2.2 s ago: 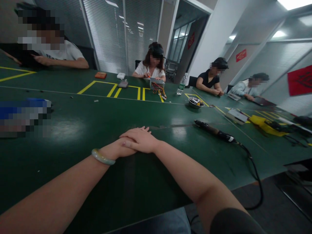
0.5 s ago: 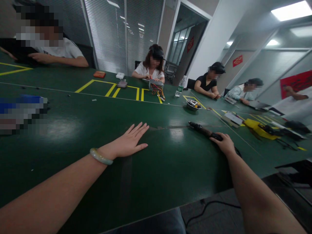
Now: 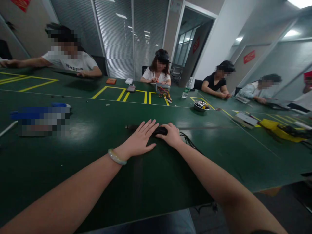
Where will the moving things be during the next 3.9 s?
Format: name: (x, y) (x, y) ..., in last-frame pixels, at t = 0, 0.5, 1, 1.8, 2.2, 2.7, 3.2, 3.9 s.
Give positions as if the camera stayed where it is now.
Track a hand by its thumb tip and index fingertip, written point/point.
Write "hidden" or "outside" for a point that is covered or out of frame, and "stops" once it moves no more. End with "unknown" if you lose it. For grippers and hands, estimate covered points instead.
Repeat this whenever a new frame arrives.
black corded electric screwdriver: (147, 130) (129, 132) (128, 133) (133, 133) stops
left hand: (155, 144)/(159, 125) (151, 139)/(156, 124) (149, 138)/(153, 130) (153, 140)/(154, 136) stops
right hand: (158, 135)/(161, 127) (160, 137)/(160, 129) (170, 138)/(172, 139) (162, 136)/(162, 136) (161, 138)/(162, 137) (160, 138)/(161, 138) stops

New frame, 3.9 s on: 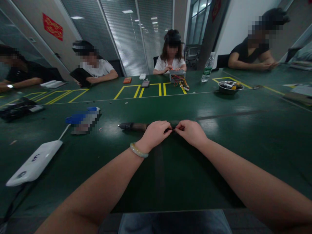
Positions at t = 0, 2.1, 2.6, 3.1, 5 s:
black corded electric screwdriver: (146, 127) (253, 116) (253, 116) (253, 116) hidden
left hand: (171, 132)/(171, 129) (173, 139)/(175, 126) (173, 142)/(178, 127) (173, 145)/(179, 130) (180, 143)/(177, 117)

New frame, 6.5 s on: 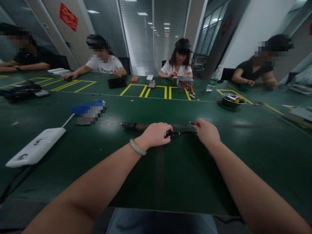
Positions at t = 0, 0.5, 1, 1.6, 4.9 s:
black corded electric screwdriver: (147, 129) (149, 128) (148, 128) (148, 128) (254, 126)
right hand: (194, 127)/(196, 128) (184, 131)/(183, 131) (181, 135)/(181, 134) (179, 134)/(178, 134) (152, 133)/(148, 129)

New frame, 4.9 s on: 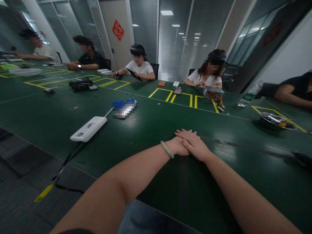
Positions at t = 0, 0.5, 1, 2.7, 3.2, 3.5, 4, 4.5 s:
black corded electric screwdriver: (305, 159) (305, 159) (305, 159) (305, 159) (305, 159) (262, 149) (202, 134) (184, 129)
right hand: (180, 140)/(175, 134) (181, 145)/(176, 136) (186, 144)/(181, 134) unknown

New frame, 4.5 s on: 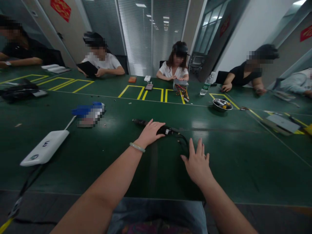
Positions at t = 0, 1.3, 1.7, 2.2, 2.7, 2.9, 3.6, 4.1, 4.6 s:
black corded electric screwdriver: (153, 127) (144, 129) stops
left hand: (165, 135)/(166, 124) (163, 134)/(164, 131) stops
right hand: (184, 153)/(192, 139) (173, 130)/(172, 131) (171, 131)/(171, 133) (170, 134)/(170, 134) stops

